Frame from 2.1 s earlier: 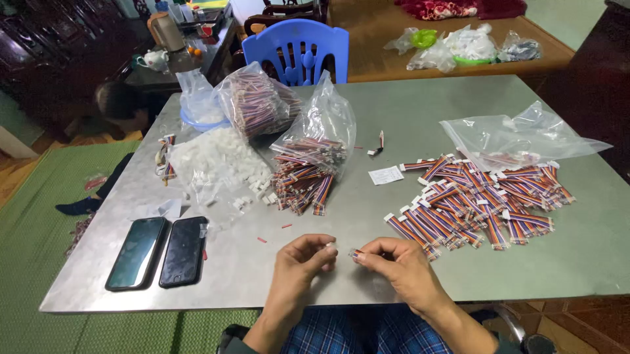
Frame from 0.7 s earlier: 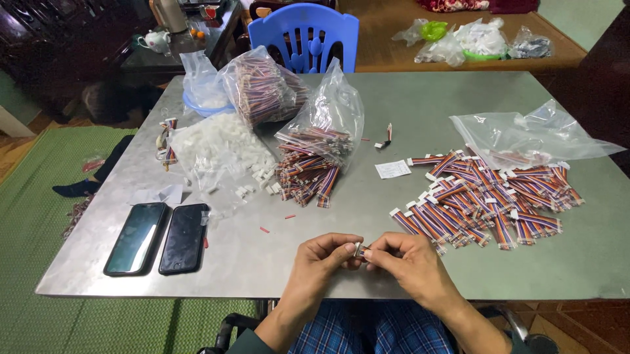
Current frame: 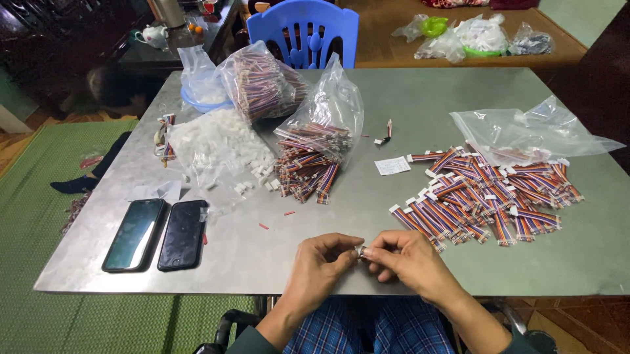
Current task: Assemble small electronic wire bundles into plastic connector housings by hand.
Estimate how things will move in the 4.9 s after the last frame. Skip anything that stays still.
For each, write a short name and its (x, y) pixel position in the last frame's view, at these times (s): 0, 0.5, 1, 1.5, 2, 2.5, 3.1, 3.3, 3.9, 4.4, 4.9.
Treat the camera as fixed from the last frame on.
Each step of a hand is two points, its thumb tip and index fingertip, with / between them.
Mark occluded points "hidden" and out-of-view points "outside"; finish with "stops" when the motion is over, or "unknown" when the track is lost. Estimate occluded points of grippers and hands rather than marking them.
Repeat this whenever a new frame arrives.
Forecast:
multicolored wire bundle: (366, 254) (367, 253) (364, 251) (361, 247) (357, 245) (359, 245) (373, 235) (377, 232) (376, 233) (401, 224) (392, 219)
white connector housing: (358, 251) (359, 250) (358, 248) (356, 244) (352, 247) (357, 238) (362, 229) (365, 225) (364, 226) (388, 208) (381, 208)
multicolored wire bundle: hidden hidden hidden hidden hidden hidden hidden hidden (331, 191) (348, 233) (359, 232)
left hand: (356, 253)/(363, 243) (357, 251)/(364, 242) (354, 248)/(363, 239) (355, 240)/(358, 252) (351, 234)/(350, 253) (353, 236)/(355, 252) (344, 213)/(330, 202) (329, 190)/(314, 187) (315, 195)/(318, 186) (342, 245)/(335, 227) (358, 246)/(345, 221)
right hand: (364, 251)/(367, 261) (364, 256)/(370, 267) (363, 251)/(365, 259) (358, 249)/(359, 255) (357, 247)/(360, 259) (355, 249)/(356, 257) (367, 236)/(369, 244) (370, 234)/(371, 241) (370, 234)/(370, 241) (383, 225)/(387, 213) (352, 248)/(353, 249)

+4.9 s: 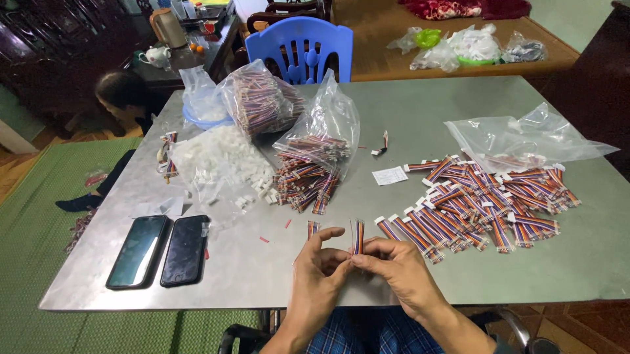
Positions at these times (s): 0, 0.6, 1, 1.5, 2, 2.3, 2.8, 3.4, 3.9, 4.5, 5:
multicolored wire bundle: (357, 243) (361, 246) (366, 257) (364, 282) (355, 255) (361, 247) (356, 251) (357, 247) (358, 246) (354, 236) (354, 235)
handful of white connector housings: hidden hidden hidden hidden hidden (257, 182) (244, 172) (258, 203) (254, 214) (263, 229) (263, 229)
left hand: (357, 257)/(343, 232) (361, 263)/(348, 225) (365, 274)/(355, 230) (356, 255)/(356, 260) (350, 245)/(352, 253) (245, 205)/(250, 190) (268, 175)/(264, 182) (282, 213)/(278, 212) (294, 226)/(289, 227) (347, 241)/(349, 234) (338, 234)/(344, 219)
right hand: (352, 259)/(353, 260) (354, 256)/(358, 263) (362, 249)/(363, 260) (351, 268)/(364, 279) (355, 252)/(355, 263) (363, 250)/(361, 255) (356, 252)/(358, 259) (357, 249)/(360, 257) (357, 247)/(360, 255) (356, 237)/(354, 242) (356, 238)/(355, 244)

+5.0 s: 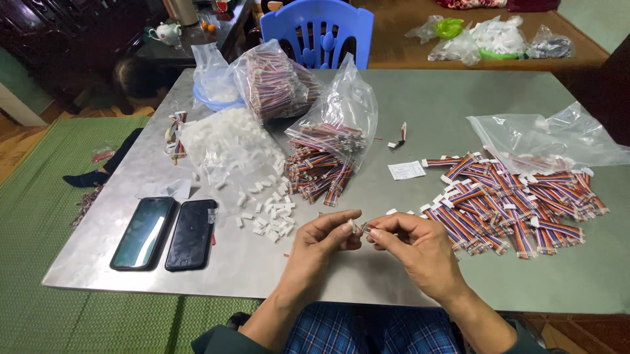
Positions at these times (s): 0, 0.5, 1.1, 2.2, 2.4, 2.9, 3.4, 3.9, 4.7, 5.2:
multicolored wire bundle: (368, 230) (369, 234) (368, 238) (372, 245) (371, 244) (373, 246) (369, 246) (369, 241) (378, 246) (373, 246)
white connector housing: (353, 226) (358, 230) (360, 235) (364, 244) stops
left hand: (350, 228)/(357, 212) (355, 229)/(363, 220) (356, 234)/(364, 225) (360, 247)/(367, 235) (363, 246)/(368, 235) (363, 245)/(369, 233) (359, 245)/(367, 236) (360, 233)/(363, 247) (361, 236)/(362, 253) (358, 237)/(360, 251)
right hand: (371, 234)/(369, 239) (368, 237)/(366, 243) (370, 239)/(374, 251) (372, 246)/(375, 253) (372, 245)/(369, 252) (369, 249)/(376, 256) (367, 248)/(368, 254) (367, 241)/(366, 247) (365, 250)/(368, 255) (363, 249)/(365, 257)

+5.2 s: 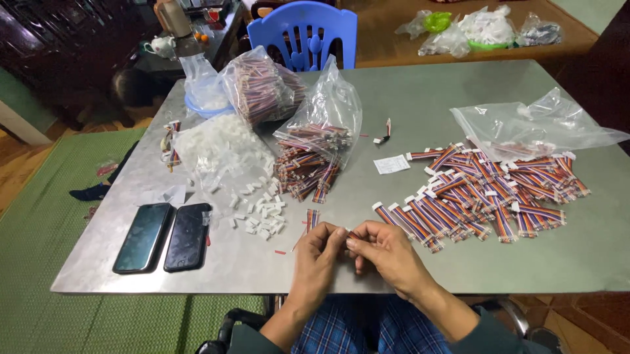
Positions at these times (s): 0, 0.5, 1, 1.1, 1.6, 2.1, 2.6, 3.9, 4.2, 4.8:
multicolored wire bundle: (354, 237) (398, 219) hidden hidden hidden hidden (385, 218) stops
multicolored wire bundle: (312, 221) (319, 223) (353, 216) (351, 219) (358, 225) (361, 228) (356, 229) (360, 265) (364, 268) (362, 223)
white connector housing: (348, 235) (383, 212) hidden hidden hidden (381, 211) stops
left hand: (342, 230)/(344, 244) (309, 236)/(303, 237) (345, 237)/(325, 226) (363, 248)/(352, 237) (353, 240)/(360, 248) (358, 246)/(357, 260) (352, 246)/(350, 259) (350, 242)/(346, 244) (356, 241)/(347, 248) (286, 232)/(274, 219)
right hand: (347, 241)/(349, 248) (379, 220)/(390, 212) (356, 227)/(357, 222) (352, 229)/(349, 218) (355, 225)/(351, 225) (357, 230)/(359, 235) (349, 237)/(351, 244) (346, 251)/(354, 261) (356, 254)/(364, 262) (363, 224)/(362, 229)

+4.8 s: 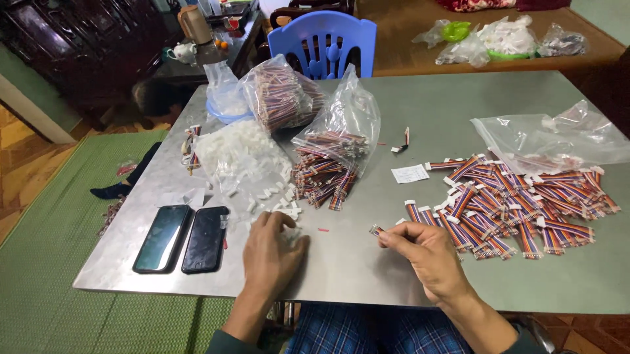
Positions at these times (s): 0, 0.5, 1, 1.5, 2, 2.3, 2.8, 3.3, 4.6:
multicolored wire bundle: (382, 234) (379, 238) (376, 246) (383, 248) (380, 253) (376, 254) (376, 251) (374, 251) (367, 251)
white connector housing: hidden (344, 230) (361, 239) (365, 242) stops
left hand: (304, 240)/(292, 227) (345, 234)/(346, 228) (358, 237)/(364, 231) (362, 242)/(367, 236) (366, 249)/(372, 241) (363, 253)/(370, 242) (362, 251)/(368, 241) (363, 249)/(369, 241) (364, 242)/(365, 255)
right hand: (382, 236)/(381, 240) (378, 238)/(376, 245) (371, 246)/(369, 253) (376, 247)/(372, 253) (379, 252)/(381, 264) (372, 254)/(377, 261) (373, 255)/(380, 264) (373, 252)/(373, 255) (370, 249)/(370, 257)

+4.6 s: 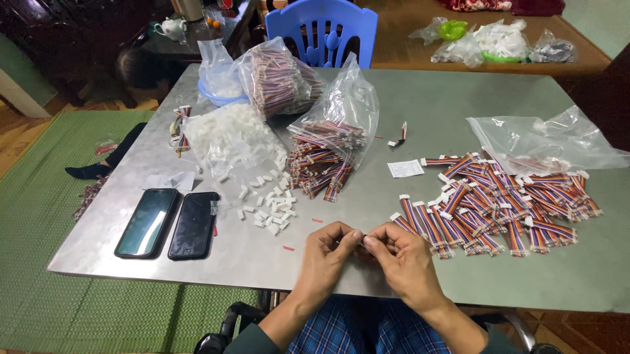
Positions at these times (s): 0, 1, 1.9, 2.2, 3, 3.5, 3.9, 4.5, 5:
multicolored wire bundle: (362, 242) (366, 236) (414, 222) (415, 221) hidden hidden hidden hidden hidden
white connector housing: (361, 237) (359, 243) (403, 210) (403, 209) hidden hidden hidden hidden hidden
multicolored wire bundle: hidden hidden hidden (336, 193) (347, 212) (371, 228) (377, 239) (380, 255) (361, 246)
left hand: (360, 233)/(361, 246) (355, 226)/(355, 241) (310, 195)/(317, 188) (321, 200)/(325, 202) (345, 229)/(331, 212) (367, 249)/(352, 217) (376, 260)/(363, 221) (370, 255)/(368, 230) (360, 233)/(359, 243)
right hand: (366, 240)/(365, 248) (361, 241)/(362, 247) (402, 230)/(404, 211) (405, 228)/(404, 212) (368, 241)/(353, 238) (363, 240)/(375, 250) (370, 237)/(377, 244) (371, 239)/(383, 248) (358, 246)/(365, 257)

